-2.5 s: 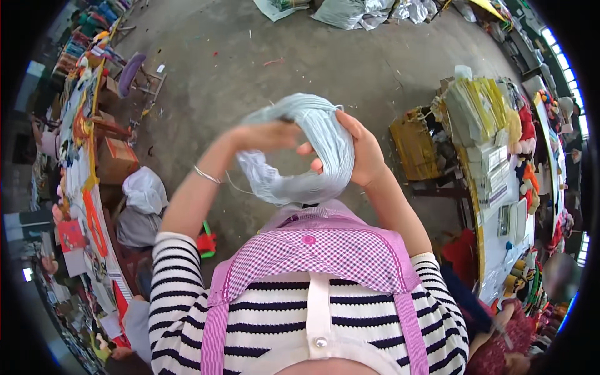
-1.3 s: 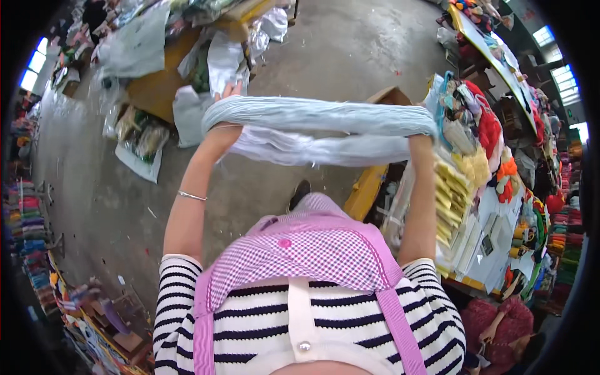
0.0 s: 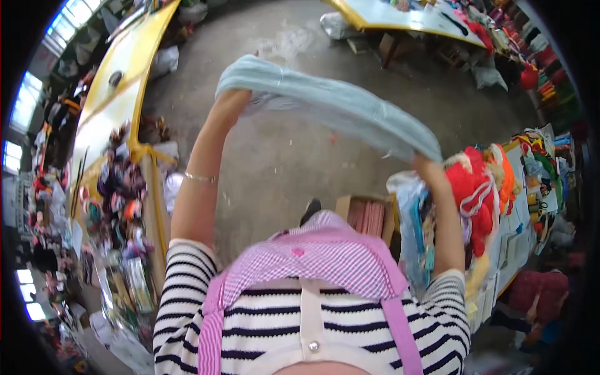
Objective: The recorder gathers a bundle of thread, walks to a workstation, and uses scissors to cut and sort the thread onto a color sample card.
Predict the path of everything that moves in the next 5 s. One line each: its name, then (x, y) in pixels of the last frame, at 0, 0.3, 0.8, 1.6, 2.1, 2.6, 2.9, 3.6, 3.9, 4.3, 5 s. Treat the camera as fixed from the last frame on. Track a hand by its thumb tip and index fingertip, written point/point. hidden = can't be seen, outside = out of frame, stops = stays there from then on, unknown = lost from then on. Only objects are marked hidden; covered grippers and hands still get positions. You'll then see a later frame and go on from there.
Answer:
pale grey-blue thread hank: (328, 105) (333, 63) (378, 25) (468, 62) (498, 69) (524, 91) (525, 99) (525, 128) (532, 126) (533, 127) (536, 141)
left hand: (251, 76)/(253, 62) (333, 31)/(347, 35) (379, 16)/(387, 21) (439, 67)/(439, 71) (498, 81)/(504, 85) (531, 89)/(541, 94) (535, 89)/(543, 93) (527, 104)/(536, 118) (548, 103)/(550, 123) (551, 119)/(551, 133) (541, 142)/(541, 145)
right hand: (399, 157)/(404, 139) (357, 86)/(360, 68) (381, 30)/(378, 26) (472, 56)/(465, 56) (506, 74)/(511, 65) (515, 93)/(518, 97) (517, 129)/(520, 136) (517, 160)/(522, 173) (511, 150)/(515, 163) (510, 130)/(508, 136) (503, 216)/(502, 219)

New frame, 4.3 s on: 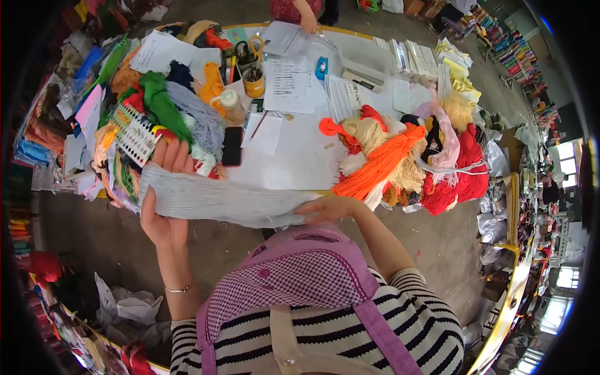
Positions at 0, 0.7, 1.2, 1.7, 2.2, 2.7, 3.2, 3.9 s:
pale grey-blue thread hank: (225, 201) (236, 161) (248, 155) (242, 156) (241, 156) (247, 156) (226, 158) (168, 195)
scissors with yellow and grey handles: (323, 39) (323, 39) (323, 39) (323, 39) (321, 43) (292, 23) (246, 137) (229, 251)
left hand: (146, 191)/(160, 145) (207, 148)/(212, 142) (212, 140)/(217, 136) (210, 145)/(212, 140) (208, 149)/(210, 146) (218, 143)/(229, 142) (237, 151)/(246, 146) (101, 168)/(145, 128)
right hand: (308, 218)/(300, 209) (324, 100)/(325, 98) (337, 89)/(338, 84) (333, 81)/(333, 78) (326, 62)/(326, 62) (303, 63)/(305, 60) (269, 139)/(270, 131) (263, 241)/(262, 208)

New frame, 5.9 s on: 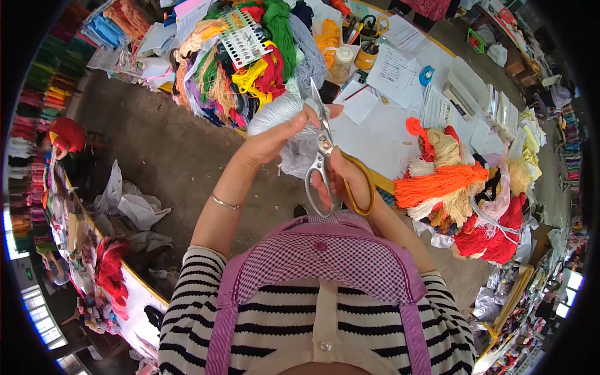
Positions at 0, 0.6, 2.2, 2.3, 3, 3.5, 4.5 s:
pale grey-blue thread hank: (286, 131) (320, 141) (335, 128) (337, 122) (289, 116) (276, 116) (219, 137)
scissors with yellow and grey handles: (327, 150) (344, 122) (382, 117) (388, 121) (360, 169) (340, 169) (320, 173)
left hand: (310, 117)/(320, 135) (346, 145)/(367, 167) (372, 157)/(366, 99) (373, 161)/(368, 100) (253, 80)/(275, 56) (238, 81)/(264, 57) (118, 177)/(118, 186)
right hand: (336, 145)/(315, 176) (342, 96)/(296, 128) (359, 147)/(369, 128) (360, 147)/(369, 128) (366, 183)/(349, 192) (341, 184)/(331, 198) (312, 180)/(317, 193)

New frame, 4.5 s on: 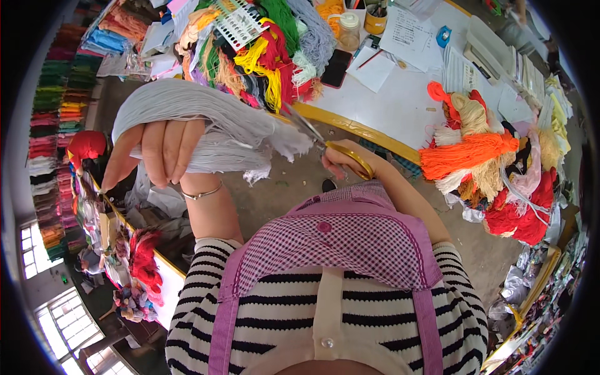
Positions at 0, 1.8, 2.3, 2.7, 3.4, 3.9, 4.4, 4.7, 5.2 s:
pale grey-blue thread hank: (202, 127) (161, 117) (191, 122) (270, 95) (324, 115) (334, 99) (301, 100) (285, 114) (262, 155)
scissors with yellow and grey handles: (330, 147) (389, 120) (414, 97) (419, 97) stops
left hand: (114, 181)/(109, 192) (32, 122)/(53, 75) (78, 158)/(109, 87) (219, 102)/(280, 57) (267, 72)/(344, 60) (312, 73)/(339, 65) (235, 60)/(261, 40) (243, 88)/(290, 62) (288, 189)/(302, 111)
right hand: (325, 154)/(333, 168) (381, 123)/(391, 135) (411, 109)/(417, 108) (361, 76)/(356, 78) (362, 108)/(357, 92) (344, 147)/(352, 137) (448, 218)/(449, 209) (414, 181)/(417, 174) (286, 163)/(280, 154)

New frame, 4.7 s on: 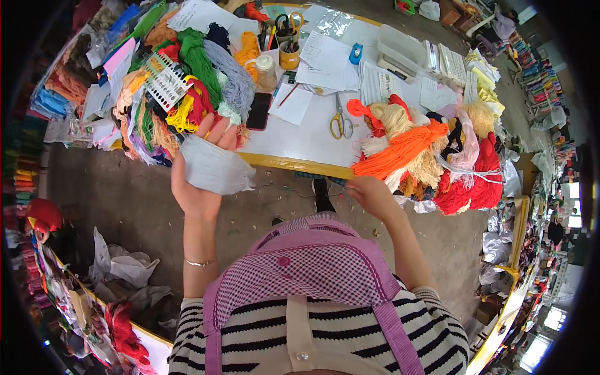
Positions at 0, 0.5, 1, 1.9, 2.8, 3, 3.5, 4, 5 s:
pale grey-blue thread hank: (214, 167) (201, 208) (151, 168) (112, 143) (116, 134) (123, 123) (116, 120) (140, 133) (199, 154)
white perforated color sample card: (165, 81) (165, 81) (165, 81) (164, 81) (178, 86) (164, 83) stops
left hand: (174, 150)/(211, 118) (228, 231)/(227, 161) (99, 174)/(113, 141) (95, 131)/(97, 128) (119, 116)/(125, 115) (107, 108)/(131, 92) (128, 107)/(135, 98) (122, 103)/(135, 101) (158, 111)/(159, 107)
right hand: (350, 195)/(352, 188) (224, 210)/(218, 203) (214, 147)/(217, 145) (180, 99)/(192, 68) (191, 81)/(201, 77) (177, 75)/(182, 68) (137, 107)/(141, 108) (176, 126)/(180, 126) (492, 196)/(490, 194)

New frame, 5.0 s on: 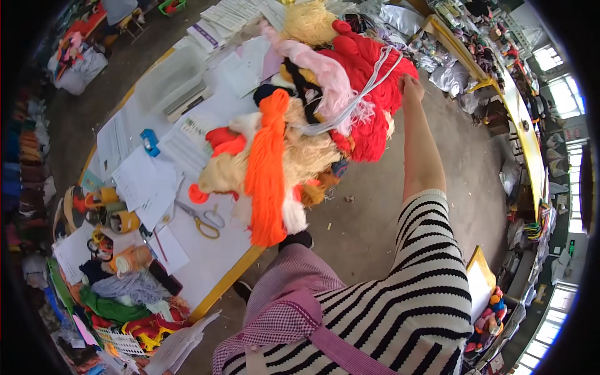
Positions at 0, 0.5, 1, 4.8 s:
pale grey-blue thread hank: (180, 347) (204, 336) (203, 335) hidden
scissors with yellow and grey handles: (201, 219) (201, 219) (201, 219) (196, 328)
thin pale grey thread strand: (364, 94) (365, 90) (273, 137) hidden
left hand: (140, 364)/(137, 357) outside/(144, 373) (163, 365)/(162, 360) unknown
right hand: (406, 74)/(403, 74) (400, 65)/(399, 68) (227, 204)/(219, 186) (217, 314)/(199, 299)

